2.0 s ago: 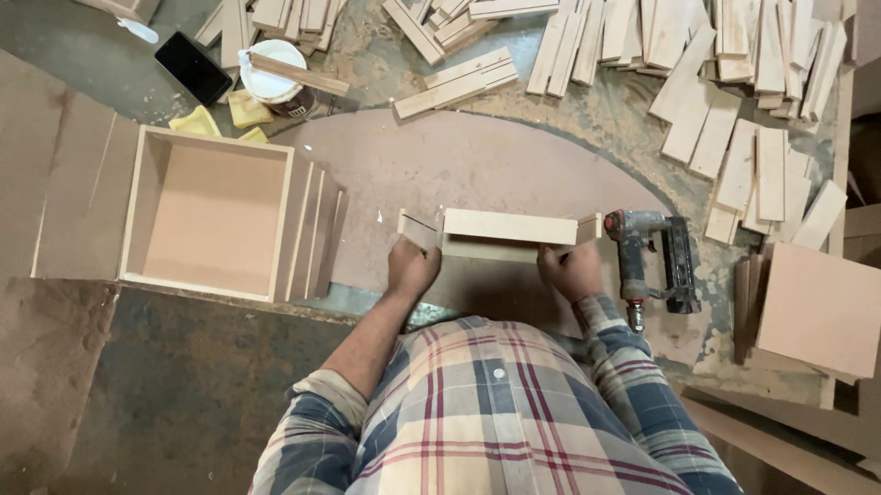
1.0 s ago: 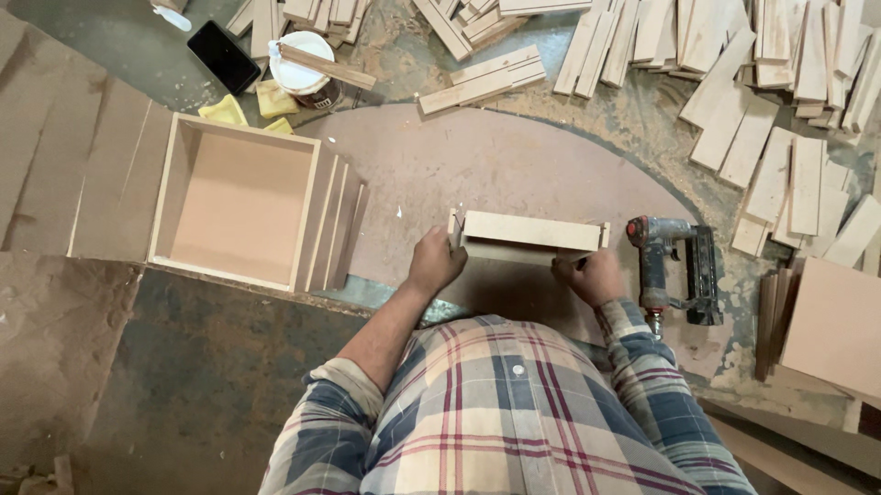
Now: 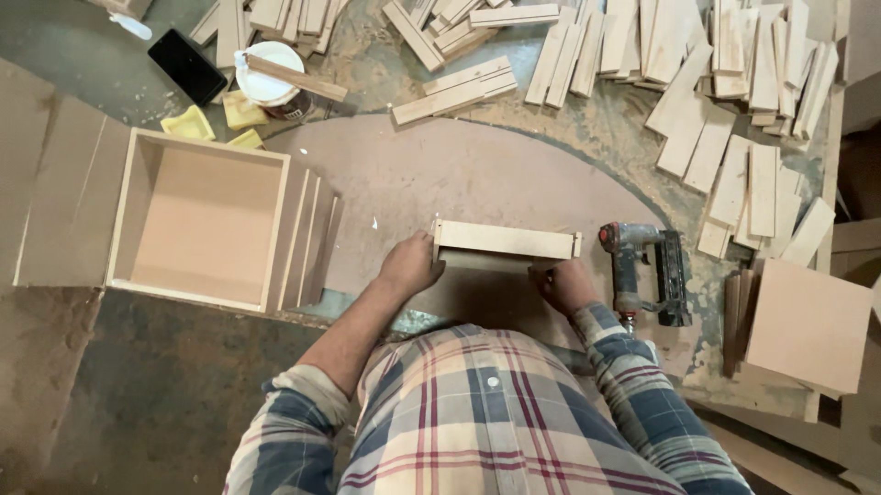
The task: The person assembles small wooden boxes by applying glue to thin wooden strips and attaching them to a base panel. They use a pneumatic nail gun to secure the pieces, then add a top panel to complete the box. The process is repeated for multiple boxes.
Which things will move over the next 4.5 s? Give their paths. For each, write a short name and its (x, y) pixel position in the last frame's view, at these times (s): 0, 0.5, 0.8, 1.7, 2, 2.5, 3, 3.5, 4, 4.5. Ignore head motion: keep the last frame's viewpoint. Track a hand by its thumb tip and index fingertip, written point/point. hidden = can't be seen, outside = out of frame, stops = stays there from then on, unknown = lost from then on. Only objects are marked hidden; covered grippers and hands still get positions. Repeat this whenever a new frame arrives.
small wooden box assembly: (505, 249) (501, 248) (501, 247) (498, 213) (491, 215) (491, 216) (494, 214) (488, 222) (491, 217) (490, 212)
pneumatic nail gun: (644, 268) (644, 268) (644, 268) (644, 268) (644, 268) (644, 268) (644, 268) (643, 262) (599, 320) (591, 324)
left hand: (439, 262)/(429, 247) (445, 254)/(436, 230) (442, 260)/(440, 228) (464, 258)/(468, 256) (457, 250)/(454, 232) (485, 291)/(489, 277) (485, 294)/(491, 276) (494, 293)/(481, 288) (499, 293)/(485, 285) (500, 288)/(491, 277)
right hand: (532, 270)/(537, 270) (529, 270)/(535, 275) (530, 273)/(539, 275) (509, 273)/(543, 254) (493, 259)/(522, 245) (518, 287)/(513, 263) (518, 287)/(516, 268) (611, 275)/(654, 240) (610, 302)/(602, 329) (621, 320)/(609, 372)

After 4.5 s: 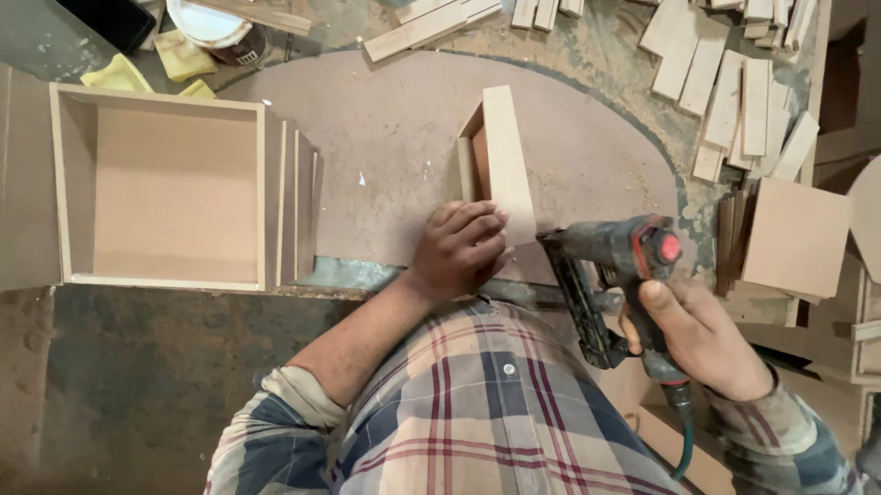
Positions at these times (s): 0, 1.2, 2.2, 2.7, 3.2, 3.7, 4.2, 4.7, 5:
small wooden box assembly: (497, 168) (484, 167) (486, 160) (491, 162) (507, 187) (501, 177) (513, 186) (505, 201) (505, 201)
pneumatic nail gun: (619, 286) (606, 282) (542, 297) (530, 314) (555, 317) (670, 333) (690, 375) (699, 377) (681, 371)
left hand: (510, 250)/(499, 239) (503, 247)/(501, 238) (508, 250)/(510, 235) (507, 246)/(514, 231) (503, 256)/(514, 238) (492, 243)/(501, 222) (487, 247)/(500, 225) (585, 359)/(649, 326) (582, 331)/(624, 301)
right hand: (646, 277)/(631, 329) (633, 293)/(624, 312) (525, 323)/(549, 295) (504, 328)/(518, 314) (587, 316)/(552, 300) (679, 331)/(657, 334) (702, 392)/(677, 373) (721, 403)/(686, 369) (696, 386)/(665, 356)

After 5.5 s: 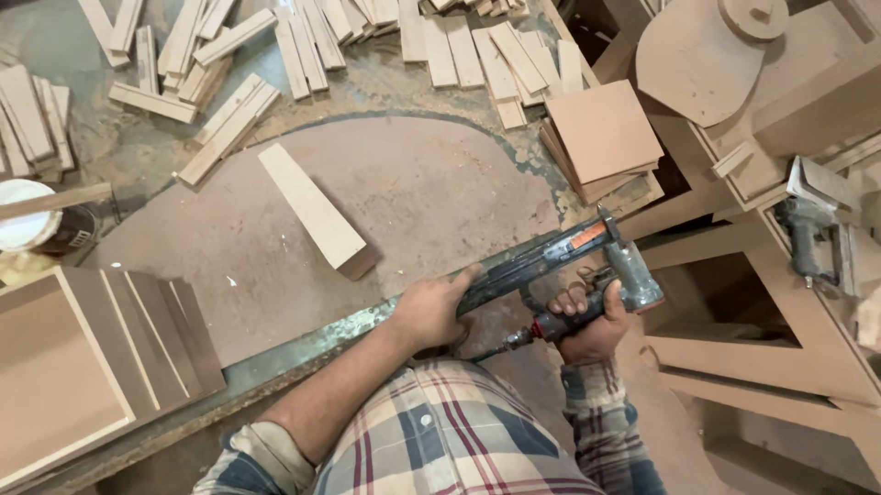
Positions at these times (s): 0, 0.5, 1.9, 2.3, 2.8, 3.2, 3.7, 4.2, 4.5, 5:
pneumatic nail gun: (581, 279) (585, 270) (588, 258) (615, 252) (568, 291) (601, 266) (565, 253) (552, 255) (557, 265) (551, 263)
left hand: (467, 324)/(476, 267) (476, 303)/(464, 315) (410, 247)/(461, 257) (403, 229)/(464, 233) (415, 242)/(466, 243) (429, 249)/(480, 260) (500, 254)/(504, 235) (493, 266)/(499, 235) (506, 248)/(507, 223) (515, 251)/(518, 253)
right hand: (621, 282)/(584, 274) (611, 280)/(580, 284) (621, 275)/(582, 282) (630, 281)/(594, 265) (580, 311)/(555, 289) (633, 297)/(590, 269) (588, 274)/(553, 255) (576, 269)/(540, 253) (585, 280)/(543, 258) (575, 275)/(552, 267)

